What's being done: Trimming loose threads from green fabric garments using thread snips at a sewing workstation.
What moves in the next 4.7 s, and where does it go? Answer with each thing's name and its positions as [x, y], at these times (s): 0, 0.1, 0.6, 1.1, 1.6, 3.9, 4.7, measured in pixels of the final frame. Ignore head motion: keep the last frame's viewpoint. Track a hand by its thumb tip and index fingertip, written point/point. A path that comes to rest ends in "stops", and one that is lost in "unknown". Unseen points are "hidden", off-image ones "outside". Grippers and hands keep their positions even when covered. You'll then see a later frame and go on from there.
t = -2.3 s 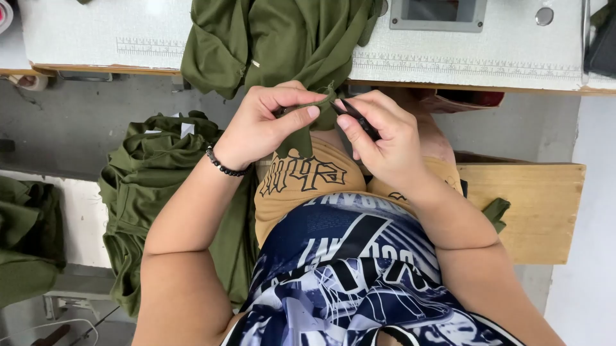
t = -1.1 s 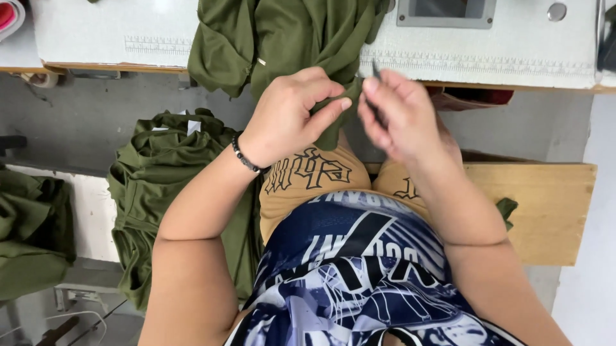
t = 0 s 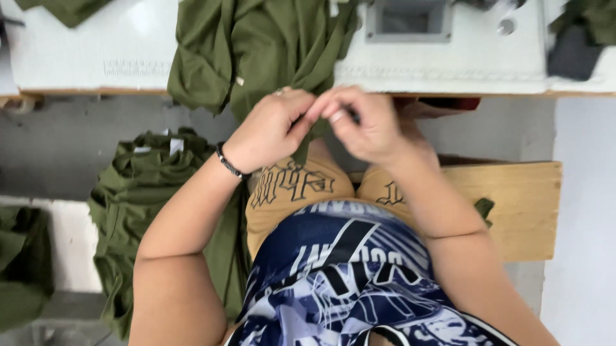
olive green garment: [262, 56] [263, 34] [264, 33] [259, 39] [261, 36] [297, 47] [274, 51]
black thread snips: [352, 113] [339, 108] [361, 89] [460, 28] [383, 59] outside [419, 25]
left hand: [313, 119]/[307, 124] [311, 116]/[306, 121] [307, 125]/[309, 117] [287, 110]/[272, 104] [314, 98]/[300, 51] [207, 1]/outside [341, 49]/[336, 58]
right hand: [325, 107]/[320, 114] [320, 105]/[315, 112] [344, 101]/[339, 106] [424, 42]/[418, 41] [361, 45]/[356, 56] outside [382, 31]/[404, 17]

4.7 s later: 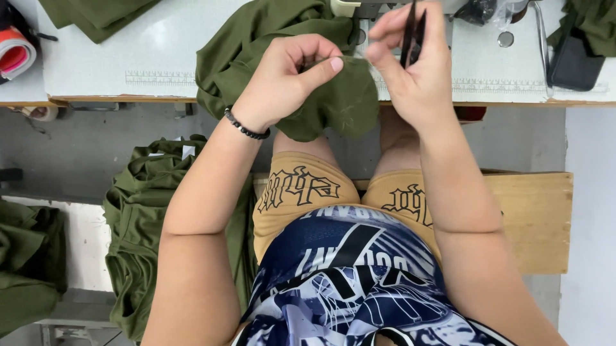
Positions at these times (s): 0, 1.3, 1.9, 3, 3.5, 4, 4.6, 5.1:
black thread snips: [413, 37] [371, 101] [370, 104] [365, 114] stops
left hand: [341, 60]/[337, 68] [335, 84]/[342, 83] [333, 85]/[341, 82] [336, 94]/[341, 93] [337, 94]/[341, 92] [340, 92]/[344, 92] [342, 94]/[347, 96] [343, 95]/[348, 96]
right hand: [378, 43]/[399, 30] [357, 101]/[350, 83] [356, 106]/[349, 85] [365, 100]/[351, 98] [367, 101]/[352, 96] stops

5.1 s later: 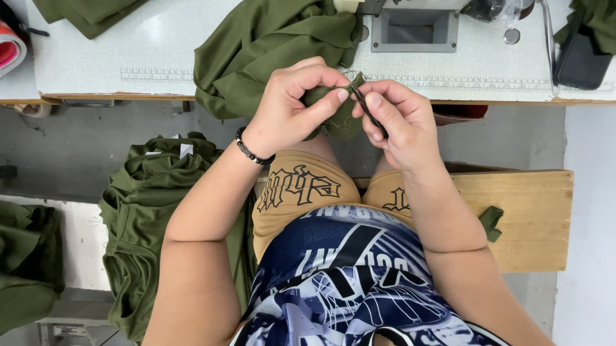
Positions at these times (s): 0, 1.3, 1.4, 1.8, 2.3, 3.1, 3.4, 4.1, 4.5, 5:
olive green garment: [275, 50] [275, 49] [275, 49] [276, 51] [274, 53] [274, 50] [274, 46] [282, 52] [269, 50] [264, 56]
black thread snips: [370, 111] [378, 107] [378, 107] [433, 62] [393, 100] [421, 14] outside [396, 54] [358, 79] [380, 75]
left hand: [345, 92]/[350, 92] [346, 93]/[350, 90] [346, 94]/[349, 92] [354, 96]/[357, 98] [358, 100]/[354, 100] [336, 91]/[341, 63] [331, 90]/[336, 69] [277, 74]/[258, 70] [316, 72]/[314, 71] [322, 89]/[332, 90]
right hand: [371, 96]/[358, 93] [367, 108]/[361, 91] [367, 107]/[361, 93] [431, 60]/[415, 71] [372, 96]/[372, 95] [388, 32]/[386, 37] [451, 19]/[447, 18] outside/[587, 6] [335, 95]/[336, 74] [339, 100]/[355, 89]

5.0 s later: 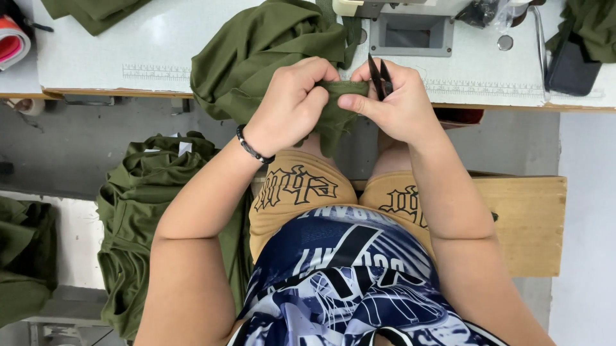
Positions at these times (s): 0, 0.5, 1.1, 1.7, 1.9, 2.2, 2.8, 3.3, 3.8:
black thread snips: [380, 79] [374, 107] [372, 113] [375, 115] [378, 111] [377, 116] [389, 98] [407, 24] [518, 6]
left hand: [323, 90]/[333, 91] [340, 93]/[343, 88] [342, 96]/[345, 91] [343, 97]/[348, 96] [345, 96]/[350, 95] [355, 97]/[356, 96] [358, 102]/[356, 92] [344, 89]/[353, 73] [325, 95]/[328, 54]
right hand: [339, 102]/[355, 92] [366, 107]/[360, 89] [361, 114]/[358, 91] [364, 108]/[356, 94] [366, 104]/[355, 104] [386, 91]/[376, 95] [374, 97]/[372, 100] [388, 33]/[385, 32] [523, 5]/[498, 23]

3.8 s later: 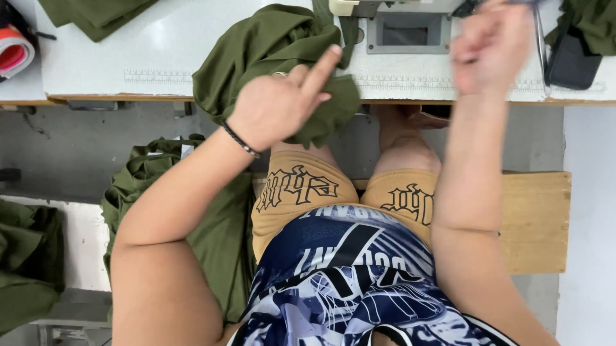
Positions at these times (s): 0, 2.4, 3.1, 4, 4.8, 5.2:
olive green garment: [271, 60] [308, 76] [302, 74] [292, 59] stops
black thread snips: [515, 4] [416, 42] [431, 38] [379, 102] stops
left hand: [324, 97]/[326, 57] [365, 33]/[364, 15] [343, 65]/[342, 67] [348, 85]/[349, 79] [350, 89]/[352, 83] [353, 90]/[353, 87]
right hand: [520, 2]/[496, 21] [397, 40]/[406, 51] [390, 37]/[414, 53] [367, 98]/[361, 80] [368, 100]/[362, 84] [368, 98]/[366, 89]

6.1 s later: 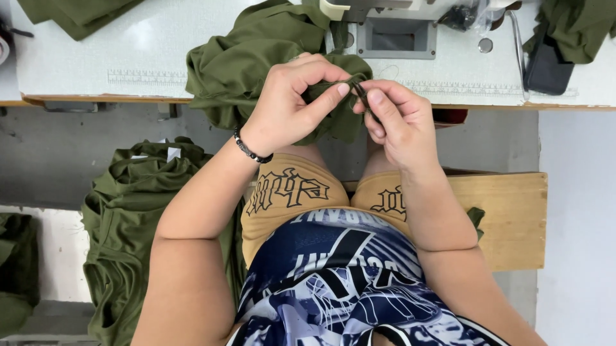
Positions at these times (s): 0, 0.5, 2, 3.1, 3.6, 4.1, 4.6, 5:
black thread snips: [368, 104] [379, 101] [418, 90] [404, 62] [459, 21] [489, 11] [508, 11] [512, 10]
left hand: [346, 86]/[350, 87] [345, 86]/[345, 82] [353, 90]/[350, 91] [320, 69]/[342, 70] [344, 79]/[334, 75] [343, 86]/[336, 75] [329, 72]/[313, 76] [319, 87]/[306, 84]
right hand: [373, 95]/[360, 87] [393, 87]/[369, 89] [420, 67]/[408, 76] [383, 63]/[387, 65] [417, 38]/[421, 36] [449, 18]/[459, 36] [482, 14]/[489, 33] [481, 19]/[485, 29]

